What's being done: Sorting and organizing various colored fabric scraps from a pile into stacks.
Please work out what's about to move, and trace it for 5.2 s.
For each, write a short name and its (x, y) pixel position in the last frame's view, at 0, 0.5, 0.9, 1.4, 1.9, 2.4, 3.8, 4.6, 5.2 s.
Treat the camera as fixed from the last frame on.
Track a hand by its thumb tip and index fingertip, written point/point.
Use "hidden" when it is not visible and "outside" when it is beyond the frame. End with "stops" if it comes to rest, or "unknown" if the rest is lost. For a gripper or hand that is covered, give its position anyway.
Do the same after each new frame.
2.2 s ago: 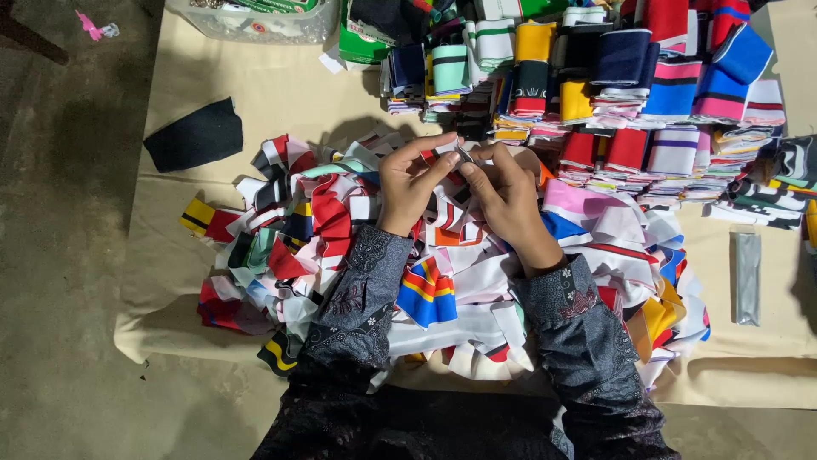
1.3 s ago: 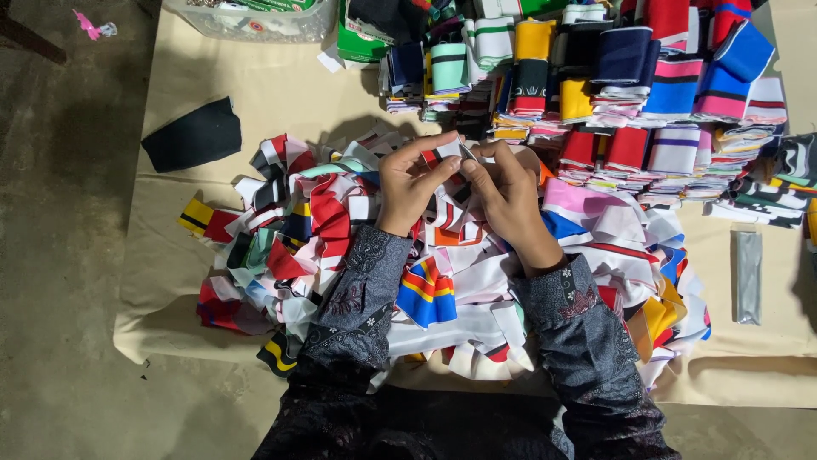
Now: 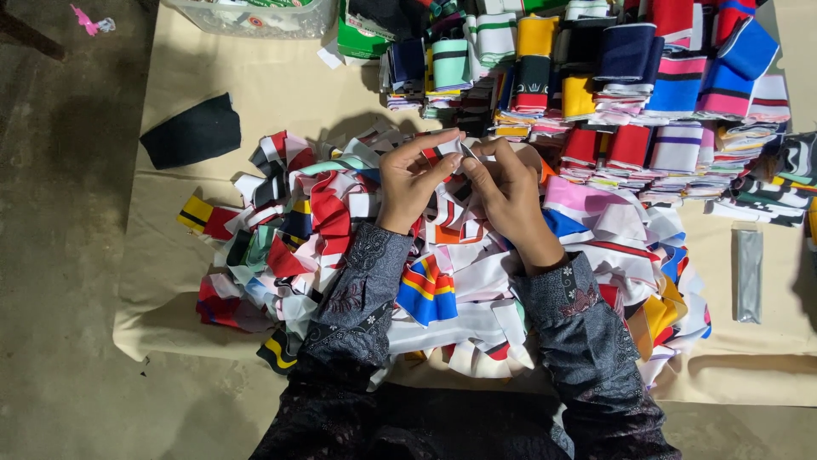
small metal tweezers: (468, 151) (471, 148) (468, 150) (469, 151) (470, 149) (471, 149) (469, 149) (468, 150) (487, 141)
right hand: (466, 164)/(465, 159) (472, 157)/(470, 157) (467, 159)/(468, 155) (465, 163)/(465, 161) (469, 159)/(469, 157) (466, 162)/(464, 159) (467, 163)/(466, 159) (465, 166)/(466, 162) (487, 147)/(486, 142)

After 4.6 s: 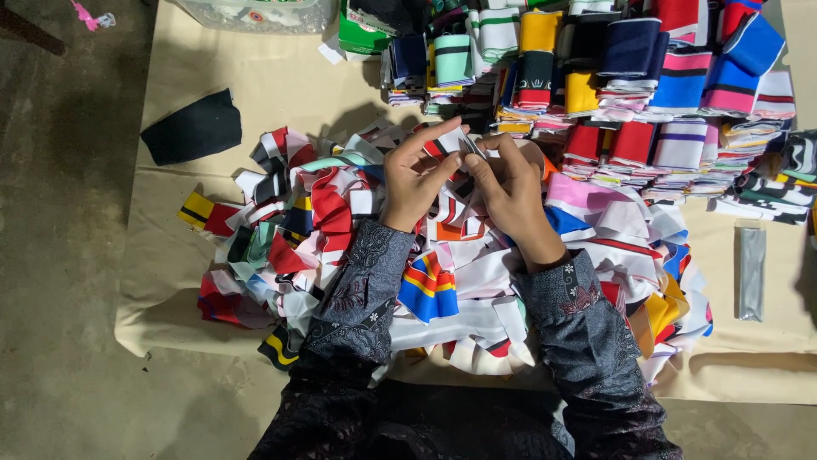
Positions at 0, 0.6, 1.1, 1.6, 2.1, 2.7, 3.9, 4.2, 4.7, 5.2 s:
small metal tweezers: (471, 146) (490, 137) (483, 138) (466, 148) (468, 146) (469, 146) (477, 144) (472, 146) stops
left hand: (464, 154)/(458, 117) (464, 152)/(460, 119) (428, 129)/(429, 107) (451, 141)/(442, 110) (463, 148)/(453, 115) stops
right hand: (468, 163)/(469, 158) (490, 144)/(489, 138) (480, 150)/(476, 140) (467, 162)/(461, 153) (468, 160)/(463, 159) (473, 158)/(463, 153) (484, 150)/(471, 164) (476, 153)/(468, 148) stops

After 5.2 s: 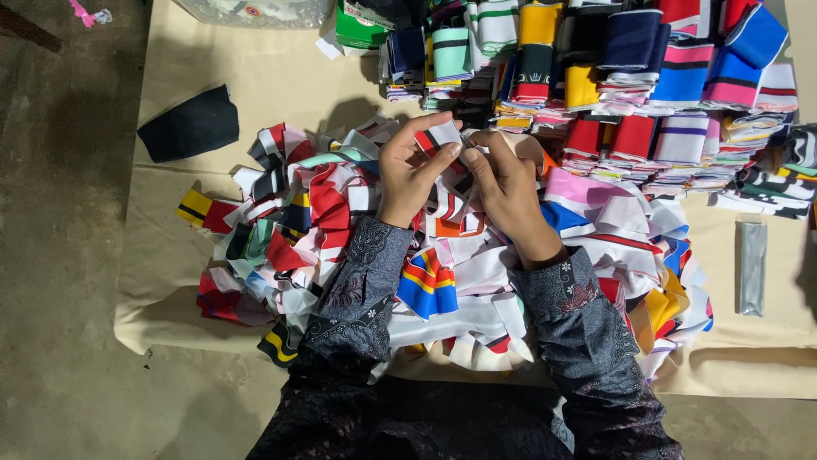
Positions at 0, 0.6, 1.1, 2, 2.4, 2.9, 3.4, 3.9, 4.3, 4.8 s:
left hand: (461, 146)/(451, 112) (462, 147)/(450, 112) (456, 142)/(450, 116) (454, 148)/(453, 129) (463, 144)/(457, 122) stops

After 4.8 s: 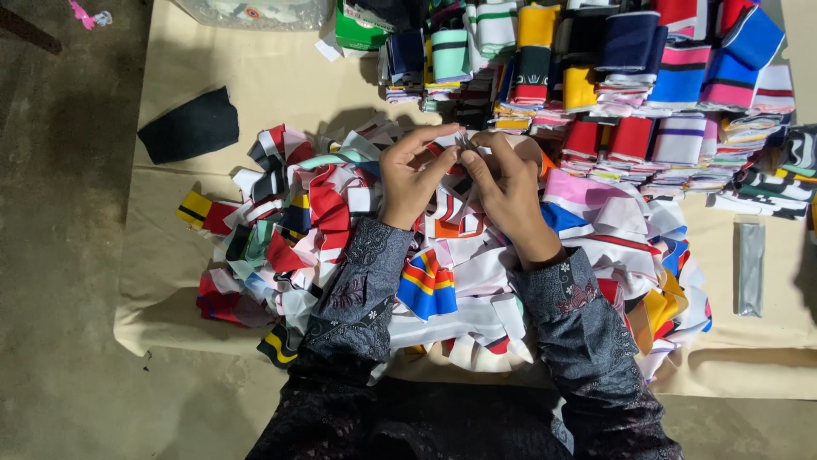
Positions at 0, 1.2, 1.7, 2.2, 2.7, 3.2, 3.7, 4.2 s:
left hand: (461, 148)/(455, 125) (459, 143)/(455, 117) (457, 143)/(455, 132) (459, 145)/(456, 137) (460, 144)/(461, 140) (460, 147)/(461, 147) (457, 139)/(458, 136) (463, 143)/(464, 136)

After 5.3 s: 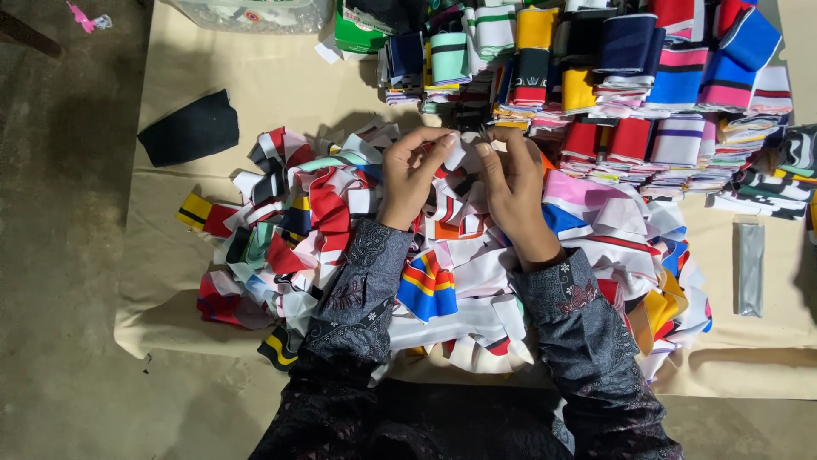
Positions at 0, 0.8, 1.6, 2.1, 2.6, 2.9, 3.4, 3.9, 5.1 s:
white fabric strip with red and black stripes: (454, 152) (463, 156) (487, 187) (454, 224) (451, 223) (456, 220) (451, 221) (457, 222) (466, 230)
bunch of red and white fabric scraps: hidden hidden (599, 317) (599, 317) (599, 317) (591, 328) (590, 254) (585, 254) (614, 282)
left hand: (453, 137)/(455, 131) (442, 126)/(454, 115) (450, 186)/(461, 168) (412, 270)/(424, 263) (420, 279)/(431, 271) (421, 280)/(434, 273) (419, 281)/(431, 274) (433, 290)/(447, 287) (448, 288)/(456, 281)
right hand: (490, 143)/(486, 137) (500, 207)/(506, 181) (663, 298)/(715, 264) (577, 369)/(614, 354) (577, 356)/(614, 339) (586, 344)/(607, 316) (592, 293)/(610, 245) (583, 284)/(598, 255) (687, 342)/(671, 312)

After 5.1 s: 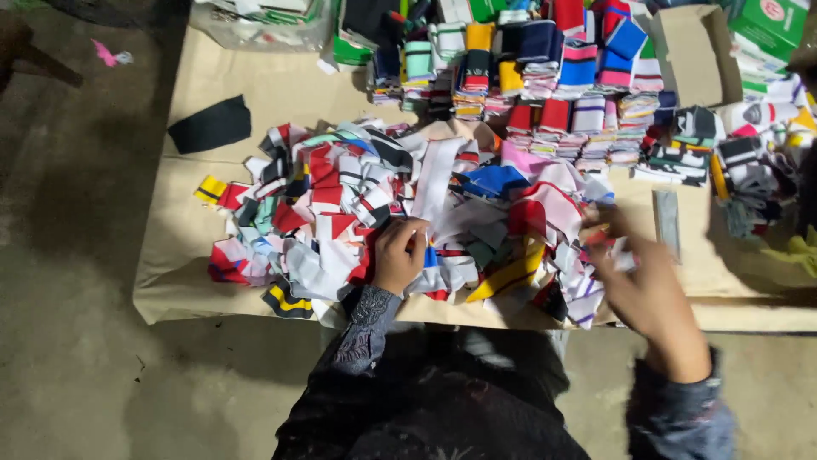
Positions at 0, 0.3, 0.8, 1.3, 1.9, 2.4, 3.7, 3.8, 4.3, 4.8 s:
white fabric strip with red and black stripes: (434, 183) (437, 202) (443, 192) (438, 212) (469, 227) (459, 260) (438, 228) (435, 229) (463, 257) (448, 267)
bunch of red and white fabric scraps: (543, 211) (542, 188) stops
left hand: (421, 229)/(428, 225) (426, 261)/(434, 254) (419, 241)/(428, 239) (430, 288)/(441, 281) (485, 327)/(490, 330) (445, 214)/(470, 221) (446, 251)/(453, 270) (439, 248)/(459, 272) (478, 280)/(480, 277) (396, 192)/(419, 181)
right hand: (595, 248)/(583, 229) (581, 200)/(574, 173) (565, 342)/(596, 338) (615, 304)/(633, 291) (482, 262)/(475, 257) (477, 321)/(476, 292) (524, 261)/(504, 274) (524, 265)/(499, 307) (452, 302)/(465, 269) (487, 333)/(475, 326)

